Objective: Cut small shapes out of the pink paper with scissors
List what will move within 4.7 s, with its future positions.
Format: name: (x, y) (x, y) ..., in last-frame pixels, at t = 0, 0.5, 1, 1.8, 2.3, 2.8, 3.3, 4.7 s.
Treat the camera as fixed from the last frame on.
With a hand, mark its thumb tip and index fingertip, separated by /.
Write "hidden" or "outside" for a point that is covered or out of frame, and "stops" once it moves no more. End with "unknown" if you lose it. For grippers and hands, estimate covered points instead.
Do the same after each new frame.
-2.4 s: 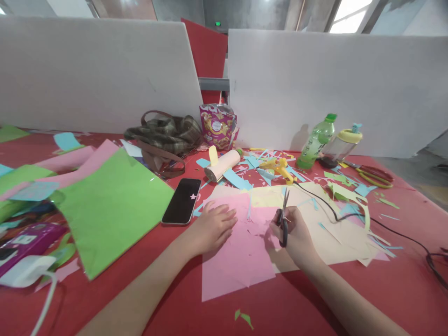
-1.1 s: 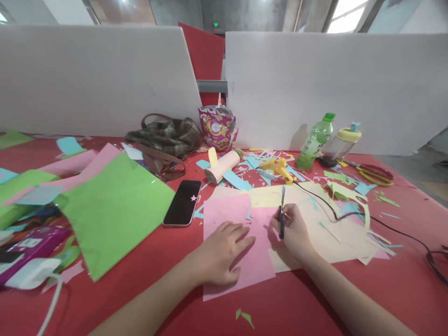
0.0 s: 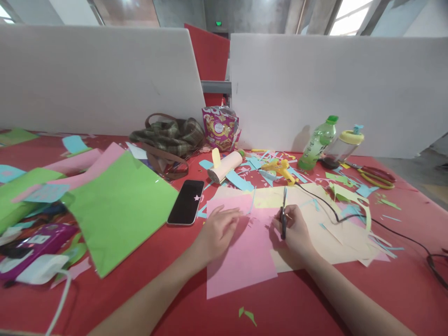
black-handled scissors: (283, 214) (287, 214) (285, 217) (287, 217) (276, 225) (274, 227) (275, 224) (255, 209)
small pink paper sheet: (240, 218) (237, 215) (258, 224) (260, 226) (252, 217) (253, 217) (253, 217) (241, 172)
left hand: (213, 222)/(222, 219) (204, 213)/(207, 219) (223, 252)/(241, 251) (227, 247)/(237, 235) (223, 241)/(229, 221) (226, 243)/(229, 219) unknown
right hand: (251, 220)/(262, 217) (252, 221)/(263, 217) (251, 228)/(262, 223) (252, 226)/(268, 222) (242, 236)/(255, 227) (242, 237)/(253, 228) (242, 234)/(255, 225) (233, 215)/(232, 221)

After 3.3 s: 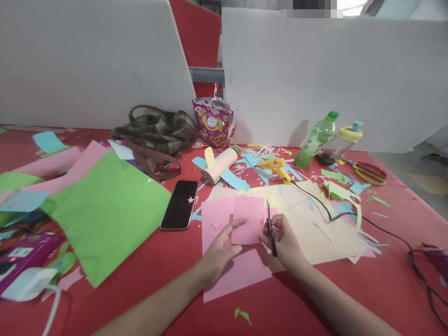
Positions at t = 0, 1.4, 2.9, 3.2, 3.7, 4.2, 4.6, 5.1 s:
black-handled scissors: (270, 228) (250, 214) (245, 221) (245, 221) (245, 222) stops
small pink paper sheet: (249, 220) (238, 176) (238, 188) (239, 188) (243, 187) (245, 186) (248, 188) (251, 192)
right hand: (237, 238)/(250, 228) (228, 221)/(227, 226) (223, 229)/(225, 233) (223, 229)/(227, 234) (220, 230)/(227, 232) (218, 231)/(227, 232) (218, 232)/(227, 233) (216, 235)/(228, 234)

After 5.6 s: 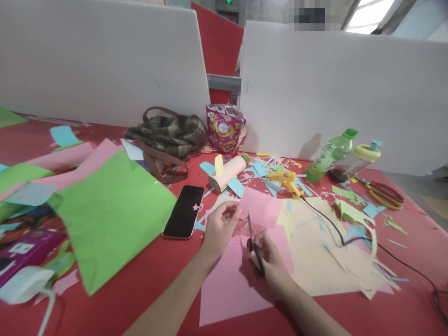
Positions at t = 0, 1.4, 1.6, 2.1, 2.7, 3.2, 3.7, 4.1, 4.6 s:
black-handled scissors: (252, 243) (253, 241) (253, 241) (255, 242) (253, 245) (253, 246) (253, 245) (274, 228) (278, 229)
small pink paper sheet: (260, 209) (263, 218) (262, 219) (259, 220) (259, 225) (259, 225) (251, 238) stops
tiny pink paper cutout: hidden hidden hidden hidden hidden (239, 221) (239, 222) (252, 227) (260, 236)
left hand: (218, 212)/(217, 207) (220, 214)/(220, 208) (219, 213)/(220, 208) (221, 216)/(221, 208) (219, 225)/(222, 214) (215, 225)/(219, 214) (215, 224)/(220, 215) (229, 227)/(230, 225) (234, 232)/(236, 233)
right hand: (225, 251)/(236, 252) (226, 249)/(237, 252) (226, 250)/(237, 252) (230, 248)/(237, 252) (230, 251)/(234, 252) (231, 252)/(237, 254) (229, 253)/(240, 254) (243, 237)/(250, 236) (239, 237)/(252, 233)

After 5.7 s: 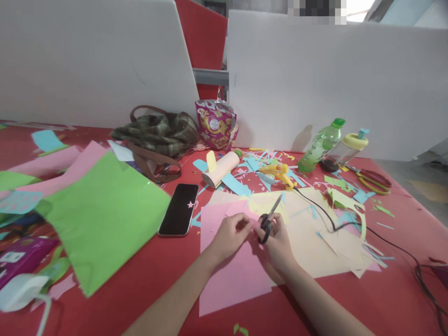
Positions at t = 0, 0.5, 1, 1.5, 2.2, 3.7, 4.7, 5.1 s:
black-handled scissors: (269, 219) (272, 218) (272, 218) (271, 218) (262, 221) (253, 226) stops
tiny pink paper cutout: (255, 225) (256, 228) (256, 226) (254, 225) (247, 205) stops
left hand: (231, 225)/(231, 233) (235, 231)/(232, 242) (234, 227)/(229, 240) (232, 228)/(226, 240) (222, 206)/(219, 219) stops
right hand: (234, 228)/(245, 224) (236, 227)/(248, 223) (236, 225)/(247, 222) (235, 226)/(247, 225) (235, 232)/(239, 229) (240, 237)/(235, 236) stops

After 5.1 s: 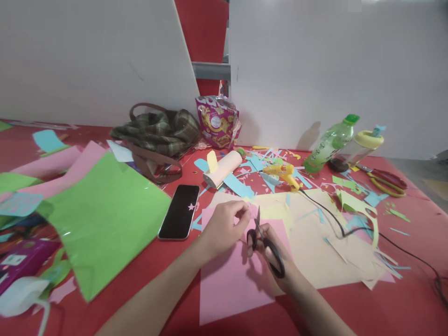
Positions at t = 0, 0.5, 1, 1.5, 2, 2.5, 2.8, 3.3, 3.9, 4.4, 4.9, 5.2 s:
black-handled scissors: (258, 234) (257, 234) (257, 236) (257, 237) (256, 237) (257, 236) (257, 236) (258, 236) (258, 236) (259, 235) (282, 225) (283, 225)
tiny pink paper cutout: (253, 211) (252, 211) (252, 211) (251, 211) (251, 211) (252, 212) (252, 212) (252, 212) (253, 212) (250, 208) (265, 229) (265, 229)
left hand: (225, 214)/(223, 225) (226, 213)/(224, 226) (226, 212)/(224, 226) (226, 213)/(223, 226) (226, 214)/(224, 225) (227, 216)/(222, 228) (228, 214)/(223, 227) (228, 214)/(222, 227) (227, 214)/(223, 227) (226, 211)/(222, 224) (237, 230)/(234, 243) (238, 233)/(233, 245)
right hand: (242, 245)/(240, 244) (243, 248)/(240, 245) (242, 250)/(239, 246) (240, 250)/(239, 246) (241, 251)/(239, 247) (241, 251)/(239, 246) (242, 251)/(240, 247) (241, 251)/(239, 246) (242, 251)/(241, 248) (241, 246)/(239, 242) (244, 233)/(255, 228) (245, 233)/(257, 230)

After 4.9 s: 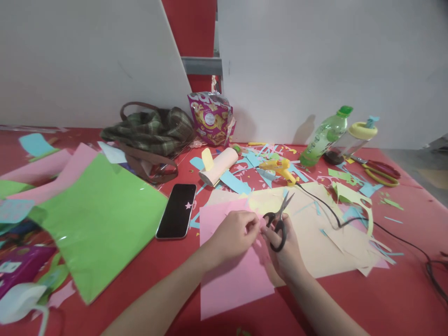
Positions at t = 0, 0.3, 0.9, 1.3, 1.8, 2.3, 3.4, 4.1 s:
black-handled scissors: (278, 217) (279, 218) (277, 217) (254, 230) (254, 231) (254, 231) (255, 230) (260, 229)
tiny pink paper cutout: (261, 222) (262, 222) (258, 223) (243, 204) (247, 209) (248, 209) (250, 211) (256, 214)
left hand: (234, 224)/(231, 238) (236, 228)/(231, 240) (233, 221)/(228, 235) (218, 204)/(214, 218) (223, 209)/(213, 224) (223, 211)/(215, 225) (227, 212)/(220, 228) (233, 211)/(230, 228)
right hand: (241, 228)/(252, 222) (242, 227)/(254, 224) (240, 230)/(251, 226) (235, 246)/(234, 241) (237, 249)/(235, 244) (236, 248)/(235, 245) (239, 244)/(237, 245) (242, 238)/(236, 244)

